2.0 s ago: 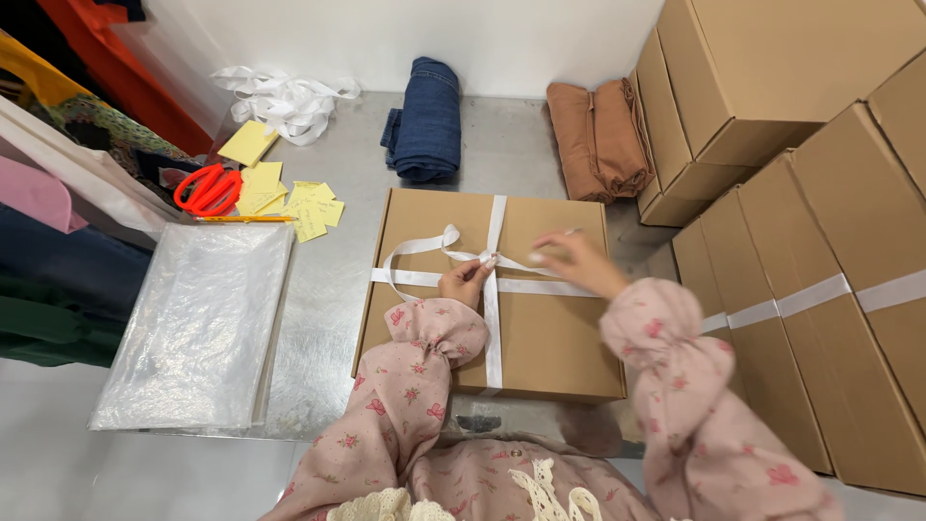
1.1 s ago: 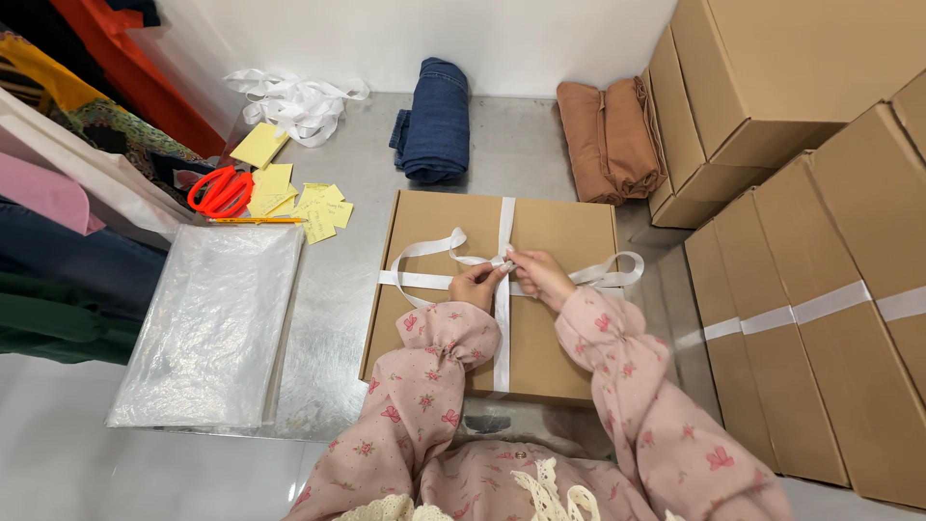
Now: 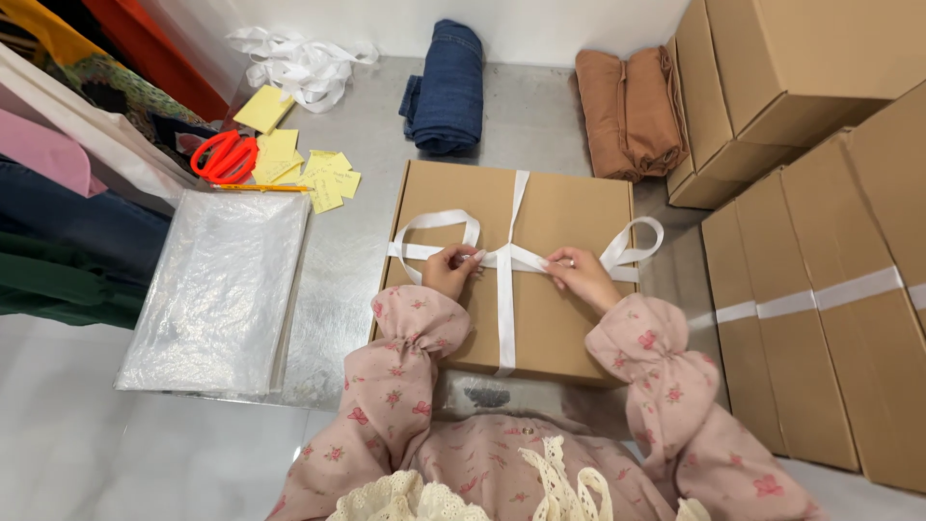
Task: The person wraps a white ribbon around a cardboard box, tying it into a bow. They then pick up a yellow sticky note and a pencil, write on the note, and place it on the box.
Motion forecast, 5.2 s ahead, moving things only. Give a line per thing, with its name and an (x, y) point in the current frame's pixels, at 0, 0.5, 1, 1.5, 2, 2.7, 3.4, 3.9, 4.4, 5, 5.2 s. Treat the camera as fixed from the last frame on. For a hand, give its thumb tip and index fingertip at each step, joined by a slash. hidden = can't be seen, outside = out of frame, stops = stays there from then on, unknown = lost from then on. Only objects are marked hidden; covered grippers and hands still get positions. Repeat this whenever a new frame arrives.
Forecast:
left hand: (481, 255)/(477, 252) (468, 257)/(459, 258) (459, 256)/(444, 259) (465, 253)/(453, 253) (469, 275)/(464, 273) (466, 254)/(456, 253) (511, 276)/(513, 263) (514, 270)/(504, 265) (509, 253)/(502, 249) (507, 242)/(507, 245) (513, 252)/(512, 246)
right hand: (545, 264)/(543, 262) (566, 284)/(568, 282) (573, 280)/(578, 280) (569, 283)/(574, 284) (569, 282)/(563, 275) (582, 275)/(578, 273) (570, 283)/(576, 278) (505, 249)/(526, 222) (522, 248)/(525, 225) stops

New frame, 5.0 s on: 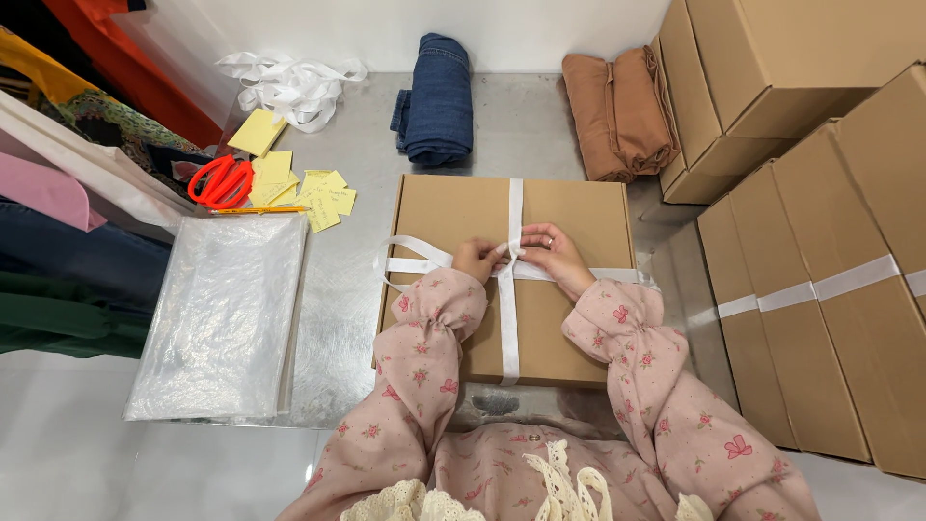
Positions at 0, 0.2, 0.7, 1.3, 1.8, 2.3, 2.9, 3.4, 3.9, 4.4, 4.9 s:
white ribbon: (511, 258) (514, 260) (512, 262) (512, 269) (513, 272) (515, 270) (515, 272) (514, 273) (517, 276) (512, 279) (510, 272)
left hand: (504, 245)/(505, 248) (511, 254)/(509, 249) (509, 258)/(507, 256) (489, 259)/(490, 252) (498, 280)/(488, 267) (492, 269)/(487, 262) (486, 270)/(483, 264) (486, 267)/(480, 264) (487, 275)/(481, 269) (483, 276)/(477, 271) (412, 287)/(380, 273)
right hand: (520, 255)/(525, 227) (519, 258)/(525, 227) (520, 261)/(531, 231) (547, 275)/(548, 263) (539, 279)/(542, 263) (543, 273)/(543, 269) (553, 275)/(554, 276) (554, 277)/(559, 277) (556, 280)/(562, 280) (553, 286)/(517, 288) (548, 289)/(517, 275)

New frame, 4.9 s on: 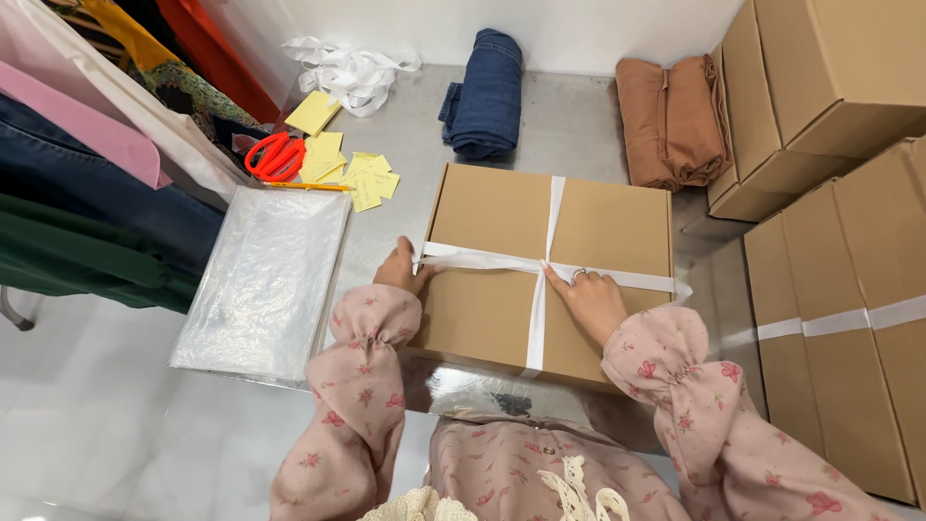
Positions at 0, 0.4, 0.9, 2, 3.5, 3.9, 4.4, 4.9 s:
left hand: (441, 271)/(413, 254) (434, 269)/(418, 248) (514, 282)/(485, 278) (527, 275)/(532, 288) (528, 223)/(529, 219) (545, 238)/(545, 229) (546, 245)/(544, 225) (545, 252)/(554, 253)

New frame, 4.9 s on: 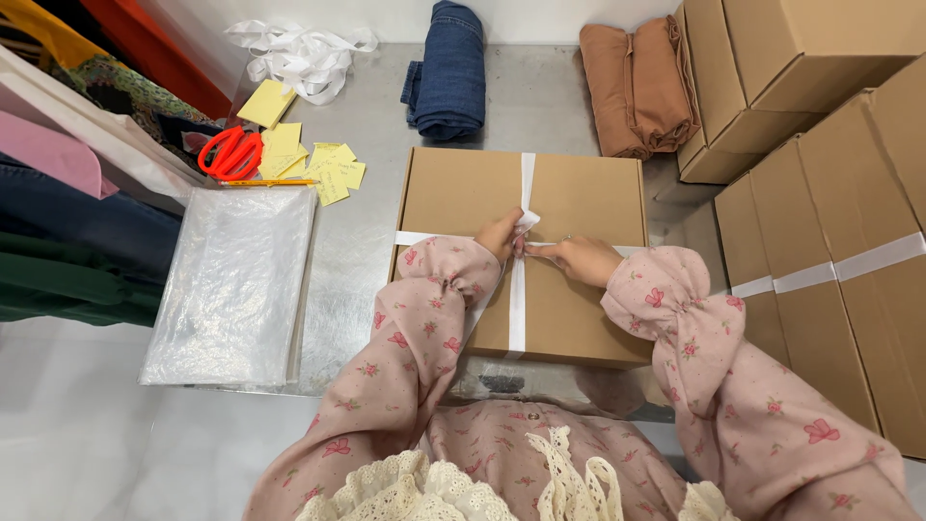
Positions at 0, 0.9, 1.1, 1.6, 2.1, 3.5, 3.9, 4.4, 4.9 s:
right hand: (562, 257)/(527, 252) (570, 273)/(570, 279) (551, 281)/(543, 289) (548, 255)/(543, 265) (584, 331)/(584, 312) (520, 276)/(522, 282) (527, 270)/(531, 273) (543, 208)/(539, 212) (533, 211)/(532, 202)

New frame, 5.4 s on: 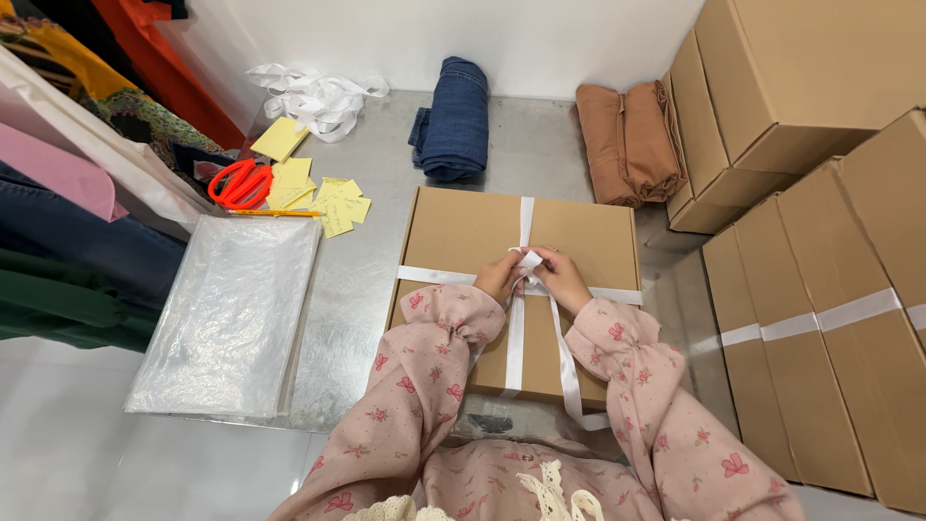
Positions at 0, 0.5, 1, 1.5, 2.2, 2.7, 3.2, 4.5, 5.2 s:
left hand: (525, 268)/(525, 268) (529, 268)/(517, 236) (533, 266)/(526, 253) (523, 263)/(521, 254) (516, 275)/(513, 276) (510, 252)/(511, 255) (507, 263)/(514, 248) (486, 263)/(480, 264) (463, 272)/(453, 274)
right hand: (533, 266)/(519, 246) (533, 263)/(533, 244) (530, 256)/(533, 246) (526, 254)/(526, 248) (527, 269)/(518, 265) (529, 295)/(523, 289) (527, 288)/(520, 279) (563, 280)/(561, 282) (578, 274)/(570, 261)

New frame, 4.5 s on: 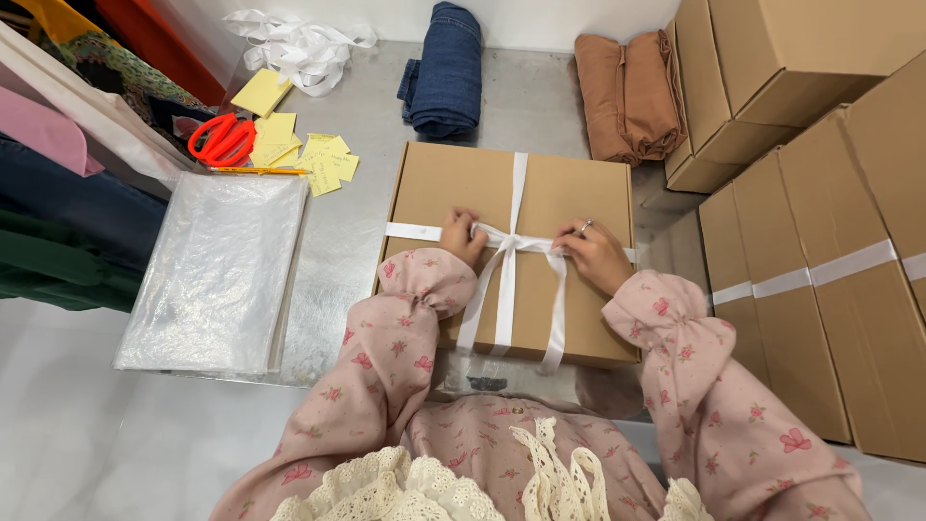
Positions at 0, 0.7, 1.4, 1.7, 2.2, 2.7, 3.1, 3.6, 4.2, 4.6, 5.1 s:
left hand: (480, 228)/(474, 230) (456, 238)/(446, 240) (492, 248)/(487, 232) (491, 245)/(488, 230) (483, 289)/(487, 274) (435, 322)/(431, 340) (470, 241)/(458, 227) (458, 227)/(454, 222) (351, 218)/(358, 221) (226, 214)/(236, 214) (188, 226)/(201, 228)
right hand: (559, 245)/(556, 247) (574, 239)/(566, 225) (568, 259)/(576, 247) (592, 223)/(595, 207) (573, 305)/(564, 307) (594, 239)/(590, 234) (566, 247)/(569, 240) (571, 229)/(573, 227) (482, 199)/(476, 195) (332, 198)/(339, 197) (338, 183)/(338, 173)

